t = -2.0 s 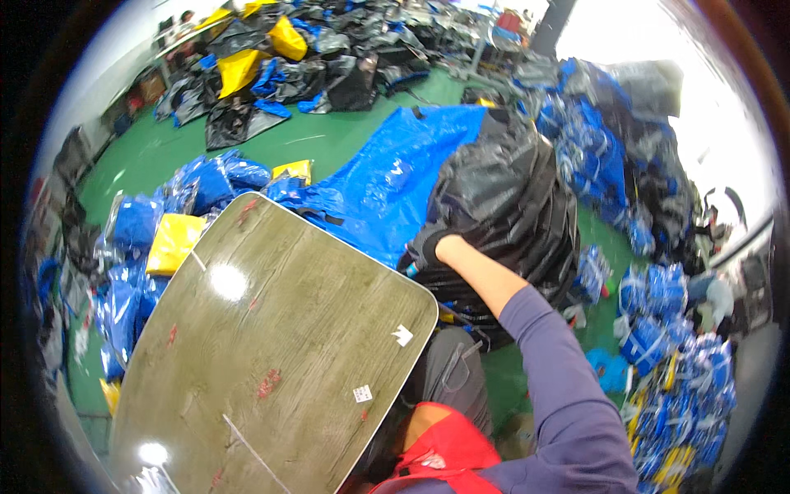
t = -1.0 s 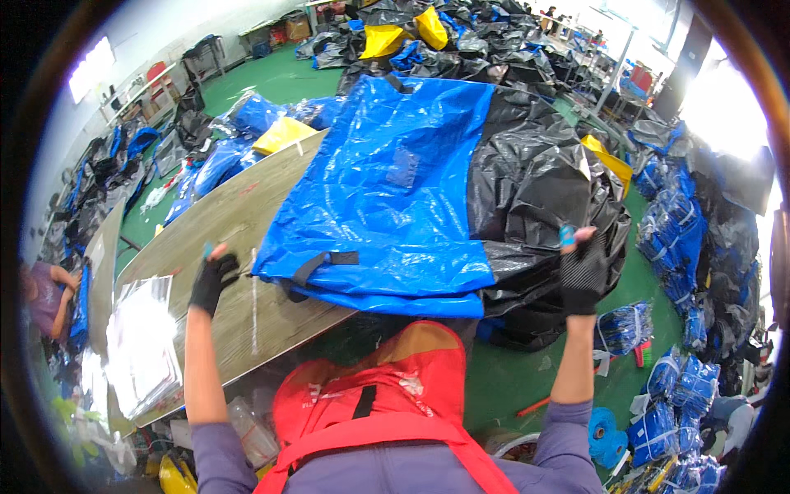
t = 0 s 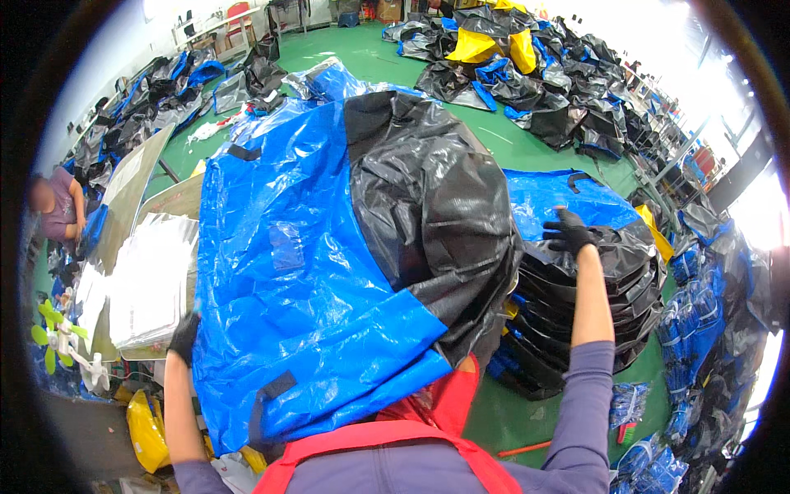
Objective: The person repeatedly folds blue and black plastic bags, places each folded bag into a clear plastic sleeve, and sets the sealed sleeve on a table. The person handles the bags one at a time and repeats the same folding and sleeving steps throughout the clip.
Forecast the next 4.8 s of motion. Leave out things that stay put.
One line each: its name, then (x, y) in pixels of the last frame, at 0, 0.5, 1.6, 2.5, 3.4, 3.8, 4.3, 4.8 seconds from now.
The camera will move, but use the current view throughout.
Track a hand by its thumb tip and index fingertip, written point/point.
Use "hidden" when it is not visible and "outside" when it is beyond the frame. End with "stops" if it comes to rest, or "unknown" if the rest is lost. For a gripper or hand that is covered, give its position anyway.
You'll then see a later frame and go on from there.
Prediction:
blue and black plastic bag: (339, 259) (394, 248) (321, 263) (302, 260) (330, 261) (332, 259) (337, 268) (302, 277)
left hand: (204, 318)/(202, 311) (247, 268)/(245, 263) (237, 265)/(242, 262) (416, 345)/(439, 320) (383, 255)/(382, 226) (422, 289)/(425, 244) (280, 331)/(259, 299) (174, 424)/(171, 422)
right hand: (551, 204)/(550, 212) (584, 215)/(583, 204) (460, 208)/(456, 198) (403, 170)/(410, 159) (461, 282)/(461, 263) (498, 272)/(523, 224) (423, 244)/(420, 202) (441, 264)/(431, 212)

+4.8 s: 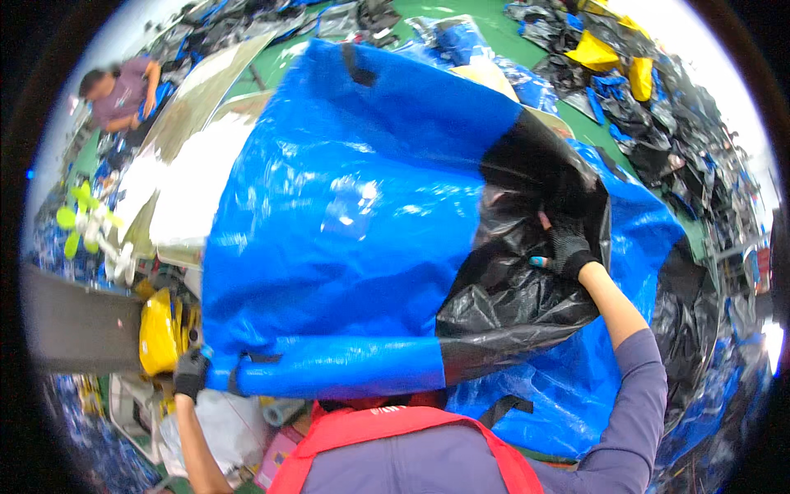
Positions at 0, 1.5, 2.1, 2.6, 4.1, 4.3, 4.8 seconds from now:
blue and black plastic bag: (401, 228) (422, 266) (432, 272) (442, 246) (417, 228) (418, 220) (428, 225)
left hand: (198, 340)/(194, 337) (252, 117)/(252, 98) (390, 215)/(401, 186) (450, 215)/(455, 178) (247, 263)/(245, 258) (249, 250)/(245, 250) (252, 238)/(244, 228)
right hand: (535, 263)/(543, 209) (503, 260)/(488, 245) (539, 234)/(558, 205) (541, 240)/(538, 201) (535, 244)/(546, 239) stops

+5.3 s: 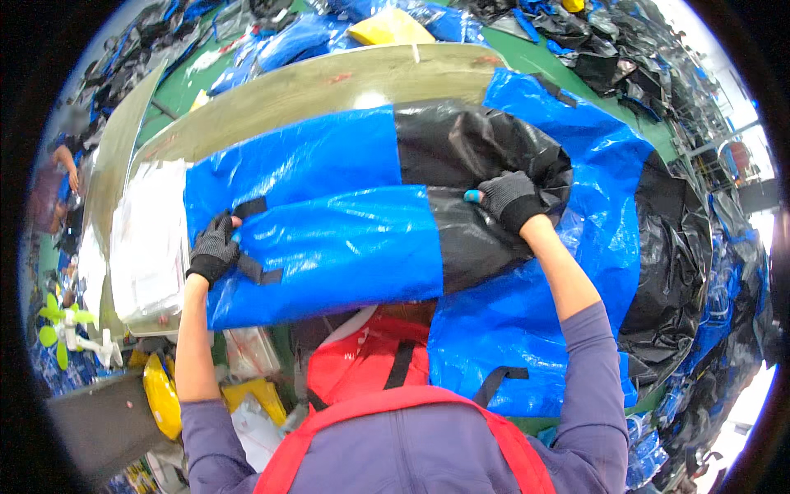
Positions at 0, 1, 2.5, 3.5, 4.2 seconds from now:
blue and black plastic bag: (377, 210) (391, 243) (394, 235) (327, 244) (319, 251)
left hand: (242, 231)/(239, 220) (422, 252)/(439, 229) (436, 230)/(420, 178) (302, 232)/(295, 202) (206, 290)/(204, 290)
right hand: (472, 195)/(487, 198) (442, 189)/(457, 177) (459, 167)/(468, 154) (357, 268)/(336, 231) (284, 263)/(278, 225)

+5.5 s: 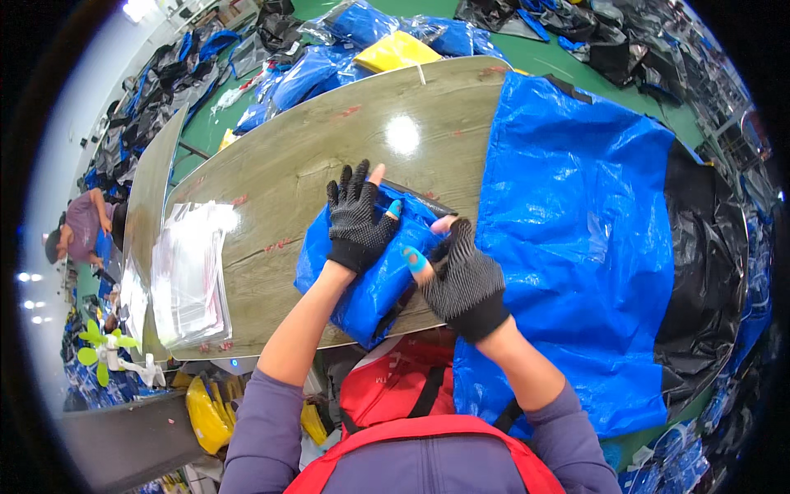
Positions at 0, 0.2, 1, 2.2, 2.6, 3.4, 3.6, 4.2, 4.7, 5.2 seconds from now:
blue and black plastic bag: (370, 266) (364, 263) (363, 279) (373, 324) (370, 319) (416, 290) (450, 262) (416, 282) (319, 380) (319, 378)
clear plastic sleeve: hidden hidden hidden hidden (190, 277) (197, 267) (218, 286) (248, 304) (227, 313) (231, 313)
clear plastic sleeve: hidden hidden hidden hidden hidden hidden (236, 271) (253, 271) (242, 270) (242, 270)
left hand: (393, 208)/(377, 173) (369, 201)/(340, 174) (332, 220)/(323, 205) (289, 327)/(299, 314) (390, 288)/(390, 245) (224, 255)/(223, 256) (280, 276)/(277, 276) (312, 289)/(303, 285) (293, 327)/(291, 319) (288, 341)/(273, 324)
right hand: (407, 277)/(427, 250) (402, 243)/(423, 190) (355, 220)/(332, 188) (415, 305)/(434, 273) (414, 292)/(429, 282) (466, 291)/(463, 269) (504, 266)/(502, 252) (462, 274)/(456, 248) (362, 365)/(367, 346) (328, 286)/(340, 291)

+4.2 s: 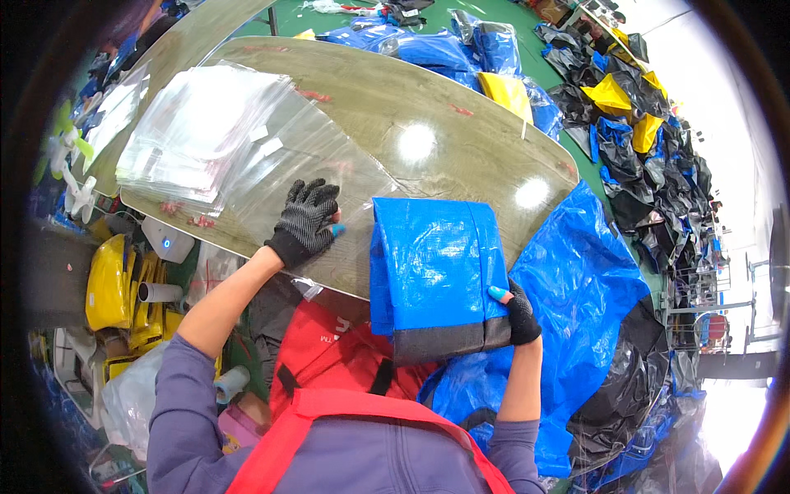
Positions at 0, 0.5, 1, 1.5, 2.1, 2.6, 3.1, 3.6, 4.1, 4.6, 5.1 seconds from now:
blue and black plastic bag: (439, 278) (306, 318) (303, 316) (306, 308) (293, 315) (292, 320) (342, 321) (338, 326) (356, 328) (384, 328) (344, 328)
clear plastic sleeve: (315, 198) (318, 191) (317, 195) (319, 197) (312, 203) (319, 212) (362, 234) (374, 232) (367, 260) (360, 297) (355, 275)
left hand: (335, 225)/(328, 215) (311, 249)/(314, 240) (296, 260)/(290, 233) (285, 261)/(276, 242) (237, 249)/(238, 234) (247, 282)/(253, 279) (293, 291)/(300, 279) (285, 281)/(285, 270) (306, 355)/(304, 323) (334, 391)/(358, 337) (294, 386)/(312, 333)
right hand: (489, 294)/(484, 271) (364, 325)/(370, 309) (367, 234)/(369, 244) (349, 253)/(367, 256) (355, 271)/(367, 269) (356, 319)/(360, 313) (383, 321)/(389, 299) (404, 339)/(403, 314) (398, 371)/(402, 350) (413, 357)/(424, 322) (381, 374)/(384, 335)

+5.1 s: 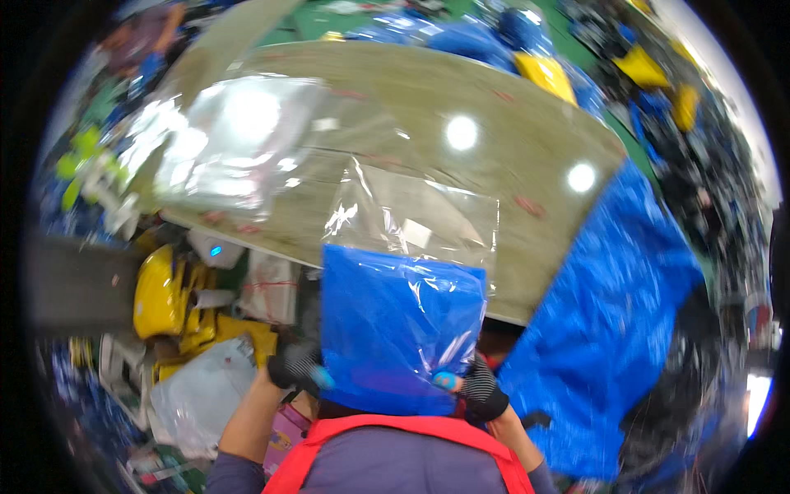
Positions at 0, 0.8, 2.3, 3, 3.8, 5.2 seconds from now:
blue and black plastic bag: (397, 331) (432, 341) (411, 336) (384, 362) (374, 361) (422, 310)
clear plastic sleeve: (407, 278) (445, 299) (416, 349) (381, 360) (376, 349) (425, 296)
left hand: (344, 391)/(364, 337) (379, 360)/(375, 312) (336, 354)/(367, 352) (359, 333)/(325, 274) (328, 278)/(331, 279) (367, 238)/(380, 237)
right hand: (434, 377)/(438, 336) (494, 342)/(481, 319) (454, 260)/(451, 233) (462, 291)/(465, 284) (475, 270)/(471, 276) (486, 244)/(473, 243)

